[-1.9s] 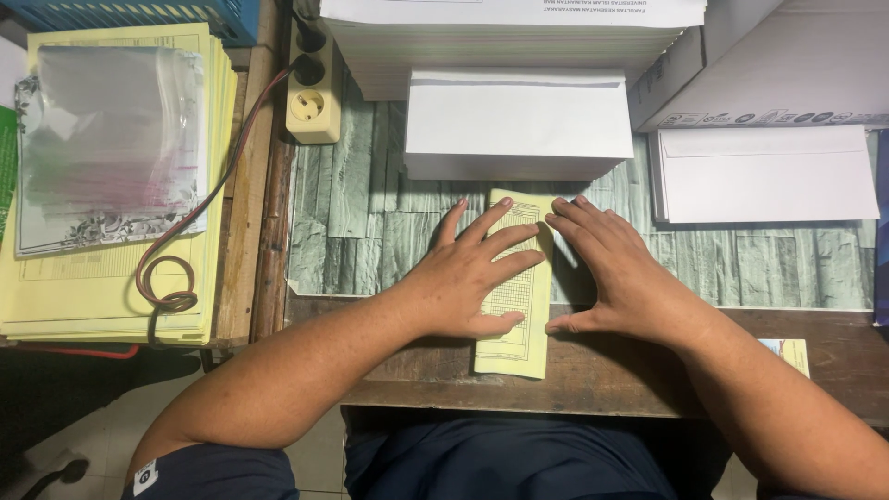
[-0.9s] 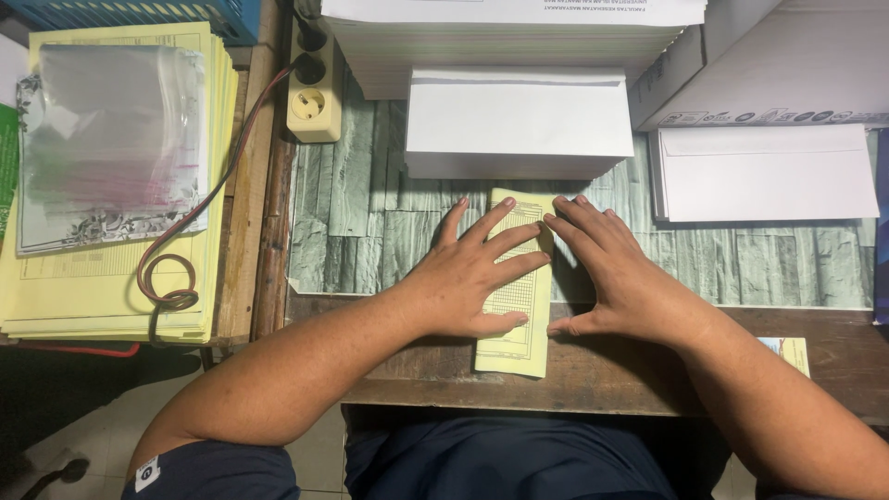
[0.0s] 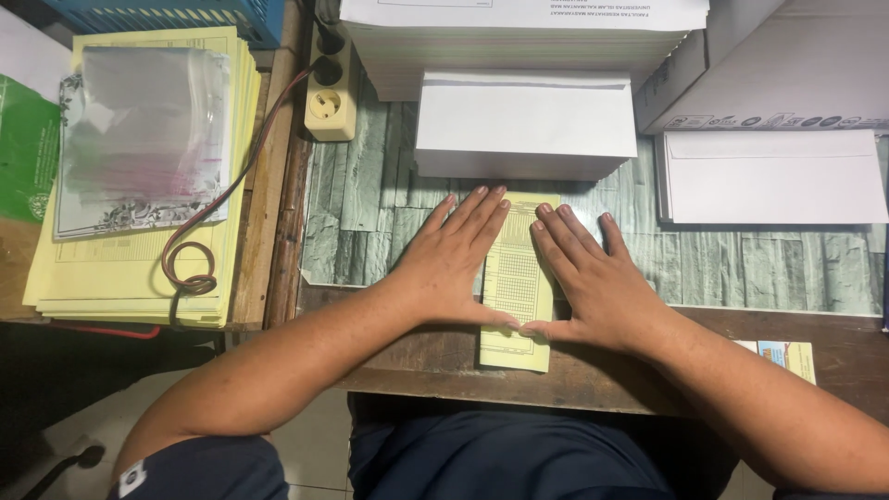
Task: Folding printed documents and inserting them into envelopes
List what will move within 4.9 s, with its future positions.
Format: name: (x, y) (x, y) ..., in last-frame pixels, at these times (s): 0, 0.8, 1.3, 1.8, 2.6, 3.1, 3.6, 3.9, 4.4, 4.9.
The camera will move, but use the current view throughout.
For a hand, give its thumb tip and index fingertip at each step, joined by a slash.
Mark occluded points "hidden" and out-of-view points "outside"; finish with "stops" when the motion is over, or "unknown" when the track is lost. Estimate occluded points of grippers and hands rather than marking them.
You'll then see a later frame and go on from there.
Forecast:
folded yellow printed form: (520, 282) (526, 288) (530, 277) (530, 275) (520, 328) stops
white envelope: (775, 176) (775, 176) (775, 176) (770, 173) (556, 246) (538, 230) (538, 265) (536, 248) (548, 241) (536, 254)
left hand: (518, 333)/(506, 209) (515, 316)/(518, 261) (531, 290)/(532, 257) (531, 299)/(547, 265) (516, 242)/(553, 257) (539, 237)/(519, 231) (558, 294)/(528, 287) (524, 264)/(526, 258) (504, 223)/(508, 217) (558, 306)/(468, 155)
right hand: (522, 334)/(534, 224) (536, 313)/(535, 230) (704, 234)/(712, 193) (744, 220)/(721, 193) (543, 302)/(523, 281) (607, 232)/(599, 176) (546, 296)/(542, 240) (601, 256)/(579, 262) (565, 260)/(570, 242) (532, 290)/(542, 277)

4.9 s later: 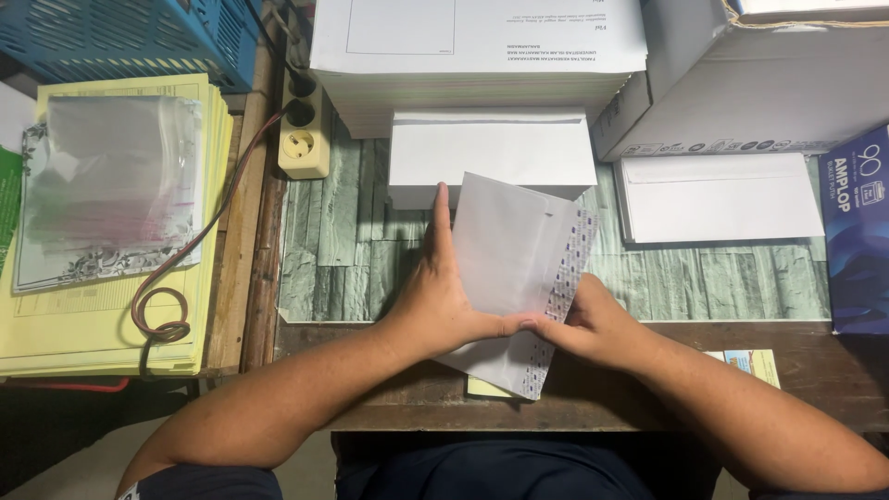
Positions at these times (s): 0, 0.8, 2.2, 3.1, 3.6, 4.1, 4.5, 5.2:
folded yellow printed form: (486, 387) (520, 360) (576, 315) (587, 276) (586, 283) (606, 314) (641, 238) (558, 260)
white envelope: (510, 282) (480, 284) (476, 290) (476, 287) (480, 290) (482, 283) (442, 224) (475, 232)
left hand: (534, 333)/(440, 190) (467, 319)/(457, 190) (460, 298)/(492, 211) (461, 295)/(491, 202) (469, 298)/(490, 200) (465, 309)/(465, 188) (465, 250)/(377, 154) (490, 272)/(413, 172)
right hand: (509, 317)/(518, 304) (529, 316)/(515, 295) (588, 346)/(612, 286) (574, 309)/(588, 226) (572, 323)/(598, 248) (587, 320)/(575, 234) (629, 271)/(620, 233) (547, 291)/(543, 265)

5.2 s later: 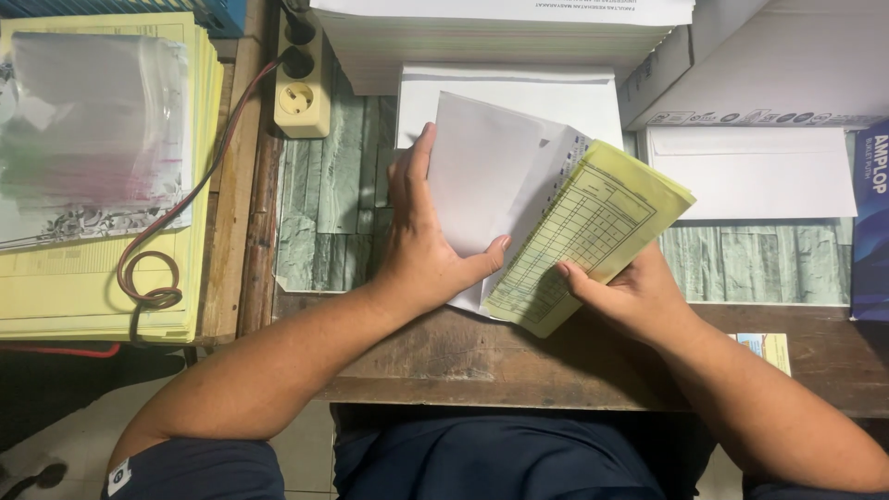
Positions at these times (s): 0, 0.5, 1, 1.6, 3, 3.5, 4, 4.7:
folded yellow printed form: (586, 236) (576, 245) (576, 250) (573, 256) (568, 272) (566, 266) (577, 255) (564, 230)
white envelope: (492, 201) (503, 213) (501, 214) (506, 217) (511, 222) (516, 224) (516, 231) (513, 224)
left hand: (504, 245)/(425, 132) (514, 258)/(448, 148) (515, 254)/(437, 143) (514, 256)/(439, 145) (520, 263)/(453, 153) (530, 281)/(456, 153) (494, 228)/(489, 176) (477, 219)/(470, 177)
right hand: (562, 268)/(560, 240) (573, 245)/(558, 227) (574, 249)/(563, 234) (573, 253)/(564, 238) (594, 241)/(589, 207) (586, 249)/(605, 196) (580, 243)/(615, 166) (570, 247)/(597, 176)

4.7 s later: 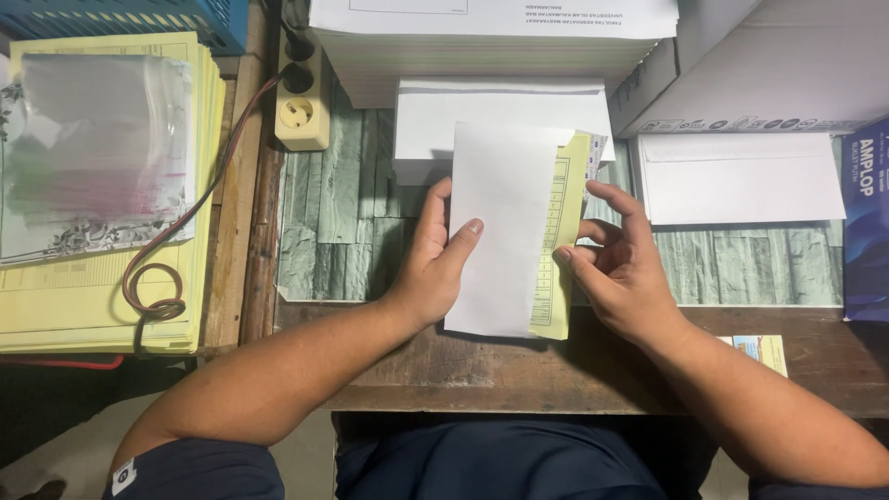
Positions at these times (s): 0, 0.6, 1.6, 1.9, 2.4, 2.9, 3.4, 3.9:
folded yellow printed form: (560, 236) (555, 239) (566, 217) hidden hidden hidden hidden hidden
white envelope: (510, 231) (515, 227) (518, 234) (528, 250) (513, 229) (510, 231) (514, 242) (488, 99)
left hand: (475, 226)/(467, 186) (467, 214)/(480, 191) (487, 227)/(489, 193) (523, 258)/(503, 203) (501, 234)/(482, 198) (493, 229)/(477, 191) (468, 217)/(462, 232) (426, 160)/(427, 165)
right hand: (566, 252)/(591, 182) (549, 266)/(545, 242) (557, 259)/(547, 233) (550, 258)/(533, 247) (579, 240)/(611, 182) (560, 255)/(572, 252) (573, 263)/(558, 217) (628, 208)/(679, 126)

